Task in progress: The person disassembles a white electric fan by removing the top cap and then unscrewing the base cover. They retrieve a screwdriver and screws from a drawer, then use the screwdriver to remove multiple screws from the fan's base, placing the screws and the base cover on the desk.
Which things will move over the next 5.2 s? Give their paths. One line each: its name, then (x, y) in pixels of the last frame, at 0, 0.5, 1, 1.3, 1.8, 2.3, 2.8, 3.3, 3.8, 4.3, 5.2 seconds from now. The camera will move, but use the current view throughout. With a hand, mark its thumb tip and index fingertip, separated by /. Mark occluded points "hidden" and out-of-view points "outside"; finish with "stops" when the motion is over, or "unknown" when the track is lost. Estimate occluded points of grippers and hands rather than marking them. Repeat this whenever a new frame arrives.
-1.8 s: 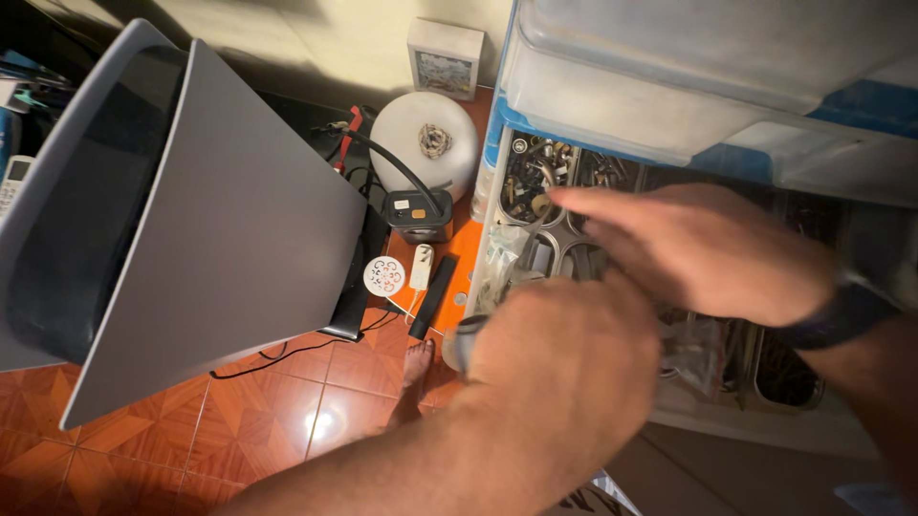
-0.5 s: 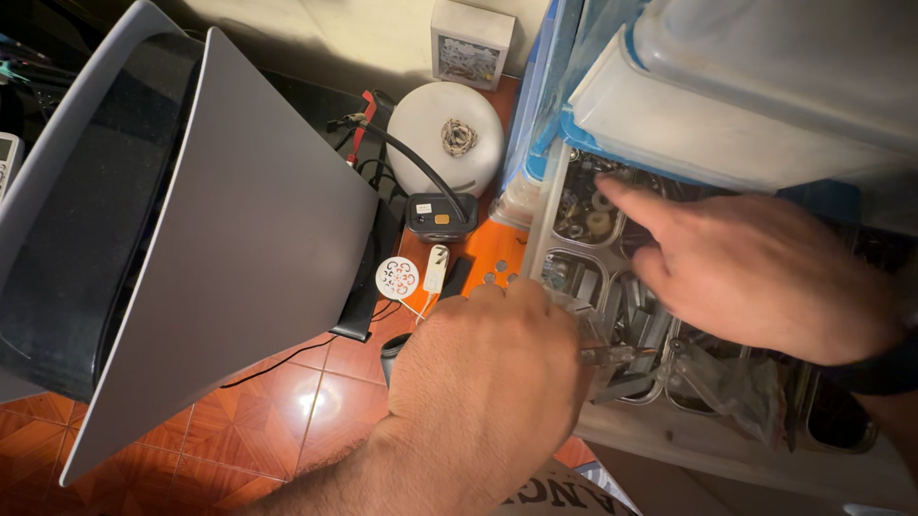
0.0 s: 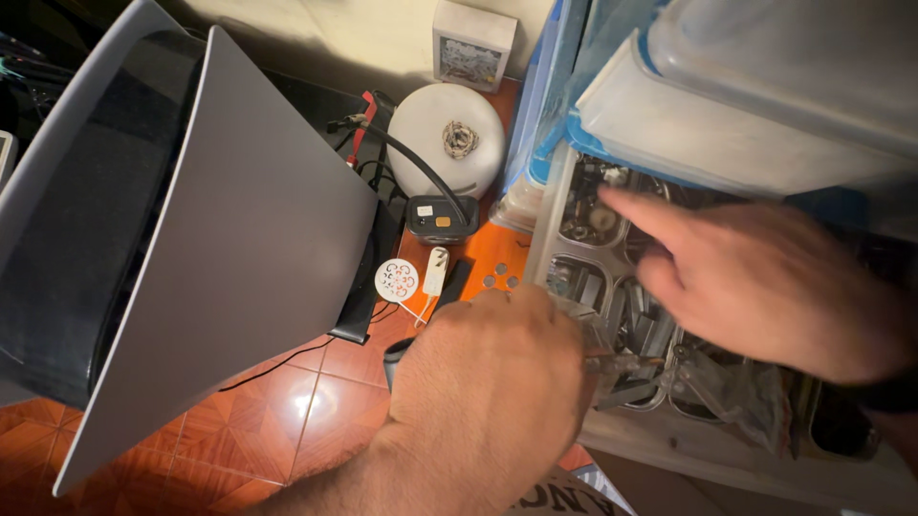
right hand: (665, 265)/(631, 203) (617, 271)/(592, 233) (620, 271)/(600, 235) (612, 270)/(602, 237) (618, 274)/(612, 244) (637, 262)/(621, 222) (620, 243)/(618, 187) (628, 247)/(615, 214) (617, 223)/(602, 186) (596, 207)/(596, 188) (586, 193)/(588, 197)

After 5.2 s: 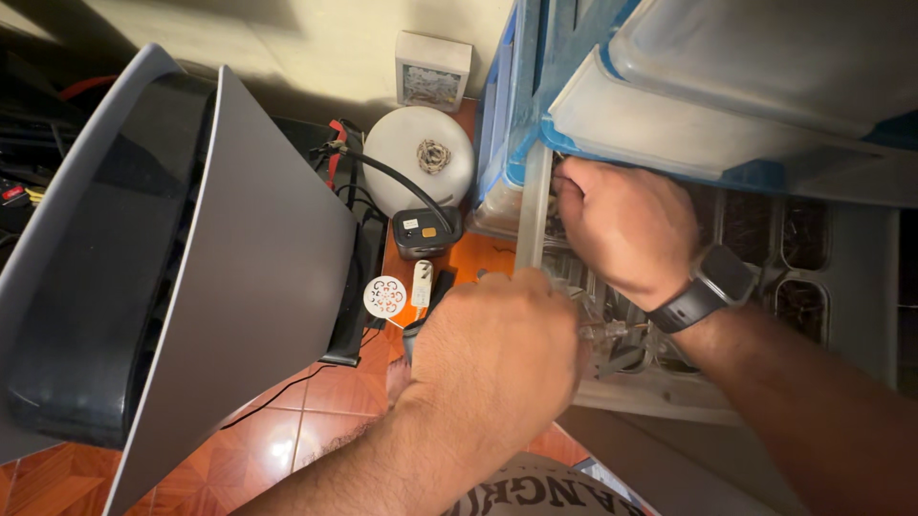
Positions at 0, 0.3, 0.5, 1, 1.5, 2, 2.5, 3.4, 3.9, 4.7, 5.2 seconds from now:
red and gray T-handle screwdriver: (511, 338) (497, 330) (529, 326) (593, 323) (578, 348) (485, 429) outside outside hidden hidden outside
translucent plastic drawer of hardware tins: (703, 291) (703, 291) (703, 291) (703, 291) (692, 282) (696, 223) (507, 417) hidden hidden hidden hidden
small silver screw: hidden (605, 221) (657, 231) (642, 269) (527, 359) (383, 473) outside outside hidden hidden hidden
left hand: (574, 346)/(540, 338) (575, 339)/(545, 333) (597, 328)/(568, 301) (674, 304)/(663, 281) (629, 336)/(605, 330) (539, 400)/(532, 412) outside outside unknown
right hand: (563, 187)/(564, 191) (631, 221)/(613, 227) (680, 233)/(662, 242) (686, 282)/(654, 279) (613, 429)/(598, 411) (610, 219)/(610, 218) (363, 433)/(255, 494) unknown

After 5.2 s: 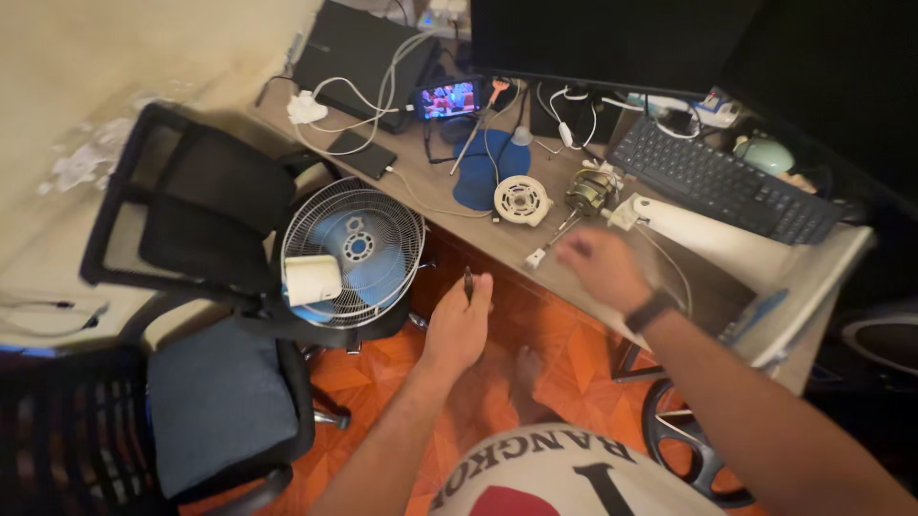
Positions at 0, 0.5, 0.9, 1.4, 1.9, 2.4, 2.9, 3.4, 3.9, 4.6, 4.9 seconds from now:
red and gray T-handle screwdriver: (469, 298) (493, 181) (487, 162) (607, 100) outside outside outside outside outside (854, 19) outside
white fan stand with gray base: (786, 298) (786, 298) (786, 298) (786, 298) (786, 298) (769, 284) (721, 214) (646, 201) (634, 203) (658, 207) (651, 206)
left hand: (485, 279)/(484, 301) (494, 155)/(500, 177) (478, 134)/(491, 158) (584, 65)/(614, 95) (846, 304)/(802, 241) (817, 270)/(775, 216) (707, 153)/(737, 119) (623, 106)/(677, 99) (629, 104)/(678, 105) (695, 77)/(690, 112) (728, 92)/(760, 72)
right hand: (562, 253)/(561, 254) (539, 173)/(540, 179) (533, 170)/(530, 169) (647, 104)/(619, 120) outside outside outside outside outside (858, 16)/outside outside

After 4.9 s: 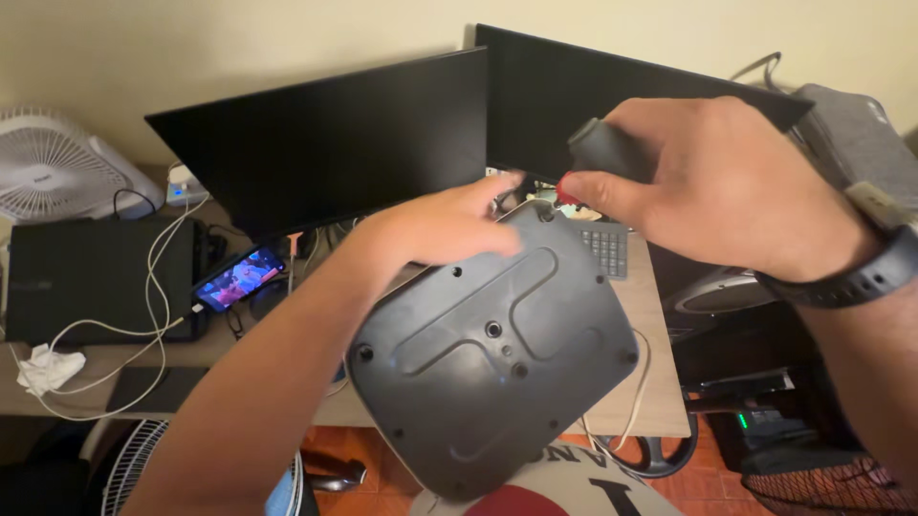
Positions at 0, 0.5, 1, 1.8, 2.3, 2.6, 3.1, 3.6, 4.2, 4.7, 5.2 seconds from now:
red and gray T-handle screwdriver: (572, 186) (606, 205) (589, 184) (563, 198) (576, 206) (559, 198) (568, 185) (567, 206) (562, 190) (557, 187) (573, 183)
white fan stand with gray base: (501, 348) (493, 347) (494, 341) (481, 350) (470, 360) (479, 353) (485, 346) (512, 342) (524, 339) (503, 345) (495, 346)
left hand: (509, 252)/(524, 210) (557, 228)/(564, 209) (551, 219)/(558, 204) (540, 223)/(547, 213) (526, 232)/(536, 217) (534, 227)/(544, 211) (547, 219)/(548, 220) (547, 229)/(552, 201) (556, 226)/(566, 208) (553, 221)/(559, 213) (552, 225)/(553, 211)
right hand: (572, 192)/(610, 161) (641, 236)/(611, 181) (569, 200)/(622, 123) (539, 215)/(560, 176) (545, 239)/(605, 148) (576, 225)/(582, 166) (528, 213)/(593, 100) (612, 220)/(579, 163) (617, 185)/(609, 131) (525, 209)/(553, 181) (564, 199)/(566, 169)

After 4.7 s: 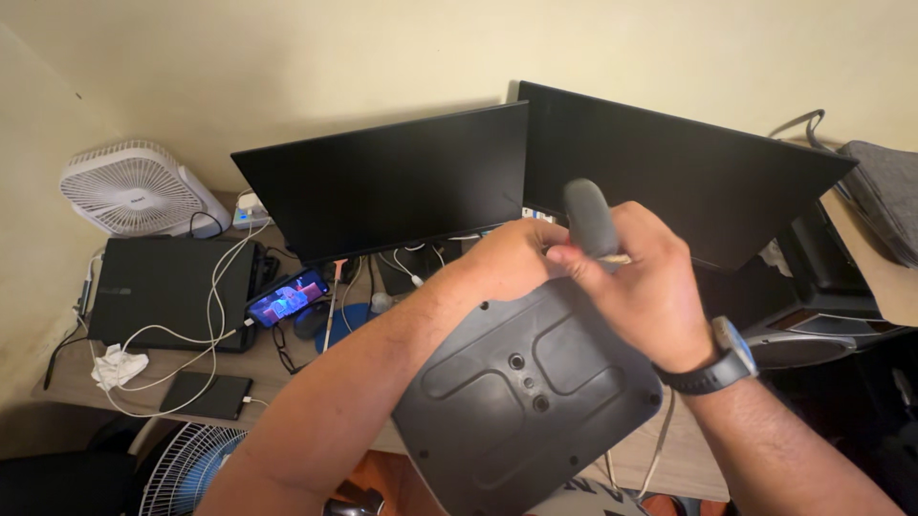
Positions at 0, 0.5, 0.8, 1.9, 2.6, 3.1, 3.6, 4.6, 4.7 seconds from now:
red and gray T-handle screwdriver: (582, 234) (597, 231) (590, 228) (582, 241) (593, 235) (605, 230) (587, 231) (587, 219) (593, 240)
white fan stand with gray base: (528, 383) (523, 382) (525, 382) (517, 382) (517, 379) (523, 378) (504, 374) (519, 371) (512, 371)
left hand: (580, 264)/(587, 257) (578, 268)/(581, 255) (574, 272)/(583, 249) (563, 263)/(572, 247) (565, 264)/(574, 247) (556, 263)/(566, 251) (525, 259)/(532, 251) (549, 259)/(558, 241) (540, 259)/(547, 235)
right hand: (552, 252)/(579, 228) (589, 246)/(591, 218) (575, 249)/(586, 205) (554, 257)/(577, 229) (599, 264)/(597, 189) (617, 296)/(592, 263) (593, 272)/(573, 230) (588, 249)/(589, 213) (575, 259)/(596, 229)

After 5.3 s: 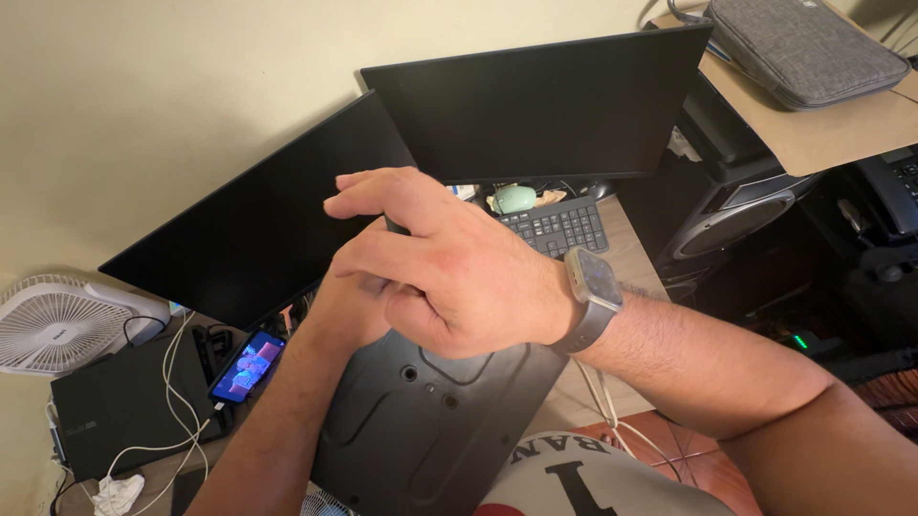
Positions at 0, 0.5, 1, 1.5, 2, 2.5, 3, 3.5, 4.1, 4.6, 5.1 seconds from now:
red and gray T-handle screwdriver: (387, 254) (387, 241) (432, 223) (439, 215) (444, 216) (450, 201) (438, 210) (448, 216) (466, 218) (464, 199) (486, 176)
white fan stand with gray base: (429, 388) (429, 386) (430, 387) (424, 384) (426, 384) (447, 363) (453, 354) (448, 361) (438, 368) (432, 373) (426, 382)
left hand: (430, 272)/(438, 237) (430, 256)/(427, 236) (436, 254)/(435, 229) (430, 261)/(411, 237) (425, 250)/(411, 240) (431, 237)/(423, 219) (444, 232)/(434, 206) (440, 234)/(422, 203) (428, 247)/(414, 229) (426, 251)/(410, 234) (425, 261)/(407, 237)
right hand: (397, 281)/(355, 267) (378, 256)/(346, 190) (416, 245)/(413, 218) (432, 238)/(412, 192) (417, 246)/(410, 175) (423, 236)/(418, 198) (417, 240)/(403, 205) (421, 244)/(412, 185) (437, 242)/(422, 210) (433, 237)/(416, 178) (452, 218)/(449, 195)

